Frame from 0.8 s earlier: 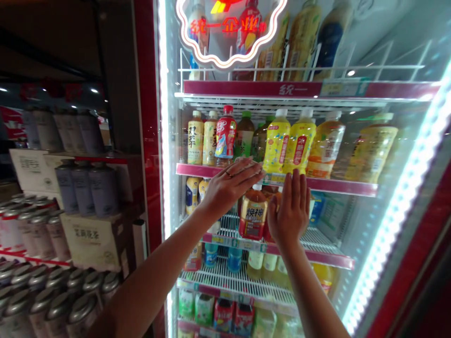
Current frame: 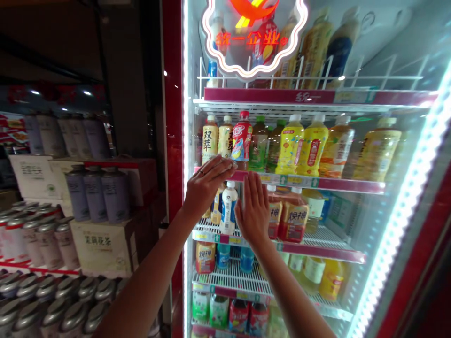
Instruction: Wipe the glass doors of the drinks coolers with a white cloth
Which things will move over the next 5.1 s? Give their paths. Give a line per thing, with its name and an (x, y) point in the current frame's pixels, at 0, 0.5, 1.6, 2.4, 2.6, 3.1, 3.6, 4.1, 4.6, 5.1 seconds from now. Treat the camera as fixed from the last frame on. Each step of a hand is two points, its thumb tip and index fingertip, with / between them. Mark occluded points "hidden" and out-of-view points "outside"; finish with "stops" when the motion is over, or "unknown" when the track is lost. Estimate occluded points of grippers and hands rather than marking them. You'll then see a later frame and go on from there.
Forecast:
white cloth: (228, 167) (211, 162) (180, 165) (178, 177) (172, 177) (181, 163) (176, 162) (183, 165) (195, 172) (198, 174)
left hand: (221, 177)/(238, 166) (208, 176)/(226, 162) (178, 176)/(189, 160) (186, 191)/(151, 165) (181, 195)/(153, 172) (176, 199)/(165, 176) (168, 214)/(167, 185) (170, 218)/(163, 196) (171, 219)/(167, 199) (175, 213)/(170, 189)
right hand: (239, 199)/(250, 176) (237, 200)/(244, 180) (236, 200)/(240, 182) (187, 184)/(175, 170) (178, 181)/(170, 165) (178, 173)/(163, 166) (173, 181)/(161, 172) (182, 184)/(166, 174) (194, 189)/(176, 175) (200, 191)/(180, 178)

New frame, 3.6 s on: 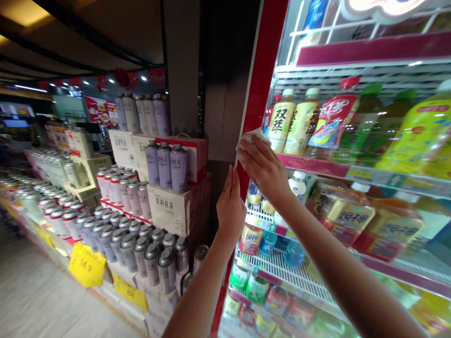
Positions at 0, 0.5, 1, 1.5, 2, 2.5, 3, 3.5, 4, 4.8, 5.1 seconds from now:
white cloth: (252, 142) (260, 146) (274, 155) (279, 158) (298, 160) (306, 167) (309, 174) (310, 177) (304, 174) (327, 172) (318, 165)
left hand: (233, 194)/(237, 166) (235, 198)/(238, 177) (236, 199)/(242, 179) (243, 194)/(247, 170) (247, 191)/(259, 168) (252, 198)/(268, 176) (264, 203)/(264, 177) (265, 205)/(265, 176) (265, 205)/(266, 176) (272, 207)/(271, 176) (282, 208)/(281, 180)
right hand: (246, 162)/(234, 152) (255, 167)/(242, 154) (267, 173)/(254, 157) (274, 177)/(261, 160) (289, 180)/(282, 160) (295, 185)/(292, 168) (300, 193)/(296, 178) (300, 196)/(296, 180) (295, 193)/(292, 177) (316, 193)/(310, 172) (308, 186)/(299, 165)

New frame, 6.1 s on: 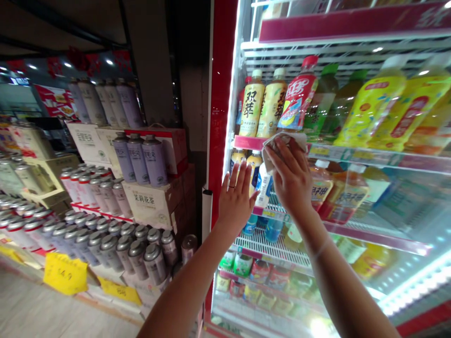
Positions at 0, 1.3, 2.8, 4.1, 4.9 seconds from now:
white cloth: (284, 146) (282, 153) (306, 158) (331, 172) (353, 153)
left hand: (258, 191)/(249, 165) (258, 193)/(251, 165) (280, 200)/(278, 173) (284, 202)/(279, 174) (284, 201)/(281, 173)
right hand: (278, 165)/(268, 144) (280, 174)/(267, 155) (304, 178)/(296, 158) (323, 187)/(322, 170) (330, 173)/(339, 149)

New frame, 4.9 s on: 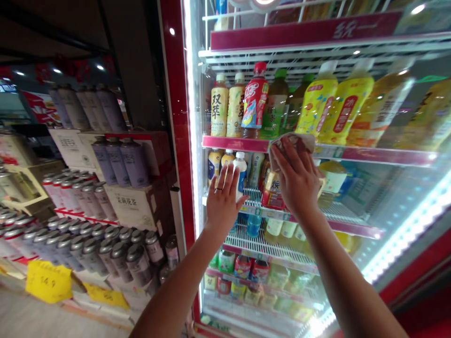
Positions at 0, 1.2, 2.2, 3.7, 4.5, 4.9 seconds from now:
white cloth: (291, 146) (298, 154) (316, 149) (340, 160) (340, 156) (347, 158)
left hand: (248, 195)/(238, 168) (265, 196)/(261, 172) (264, 197)/(262, 172) (268, 197)/(271, 173) (286, 202)/(291, 180) (286, 201)/(292, 180)
right hand: (281, 166)/(275, 143) (288, 175)/(285, 155) (305, 171)/(299, 148) (325, 180)/(322, 161) (323, 178)/(331, 159) (330, 181)/(342, 163)

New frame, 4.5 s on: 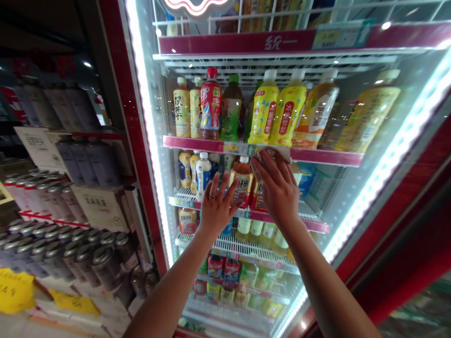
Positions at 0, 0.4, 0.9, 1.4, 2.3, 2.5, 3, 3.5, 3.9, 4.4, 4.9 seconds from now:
white cloth: (271, 157) (277, 159) (292, 161) (286, 165) (318, 176) (316, 166) (335, 168) (359, 163) (371, 172) (393, 176) (392, 186)
left hand: (241, 201)/(237, 180) (240, 200)/(237, 179) (240, 198)/(236, 180) (241, 199)/(236, 180) (240, 200)/(234, 181) (245, 200)/(238, 179) (296, 213)/(294, 192) (296, 213)/(292, 193) (295, 213)/(292, 193) stops
right hand: (264, 178)/(256, 159) (271, 180)/(265, 163) (284, 180)/(273, 159) (280, 183)/(275, 163) (299, 192)/(311, 169) (298, 186)/(310, 161) (319, 189)/(332, 165) (337, 187)/(348, 159) (347, 191)/(358, 164) (365, 194)/(380, 170) (370, 204)/(376, 178)

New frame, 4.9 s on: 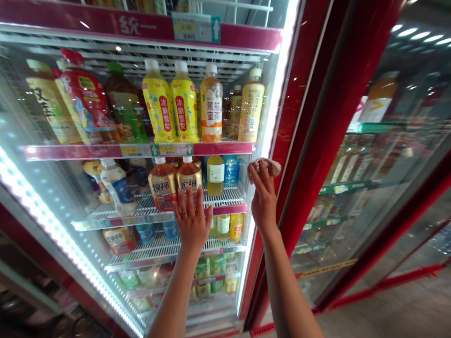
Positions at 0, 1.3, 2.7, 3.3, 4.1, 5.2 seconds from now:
white cloth: (265, 168) (271, 181) (285, 184) (281, 190) (272, 184) (243, 199)
left hand: (211, 205)/(200, 189) (247, 209)/(256, 193) (275, 189)/(297, 177) (272, 193)/(295, 183) (262, 188)/(277, 176) (237, 203)/(252, 193)
right hand: (258, 184)/(252, 164) (273, 184)/(268, 176) (289, 196)/(286, 183) (286, 200)/(277, 192) (279, 205)/(280, 192) (251, 218)/(261, 200)

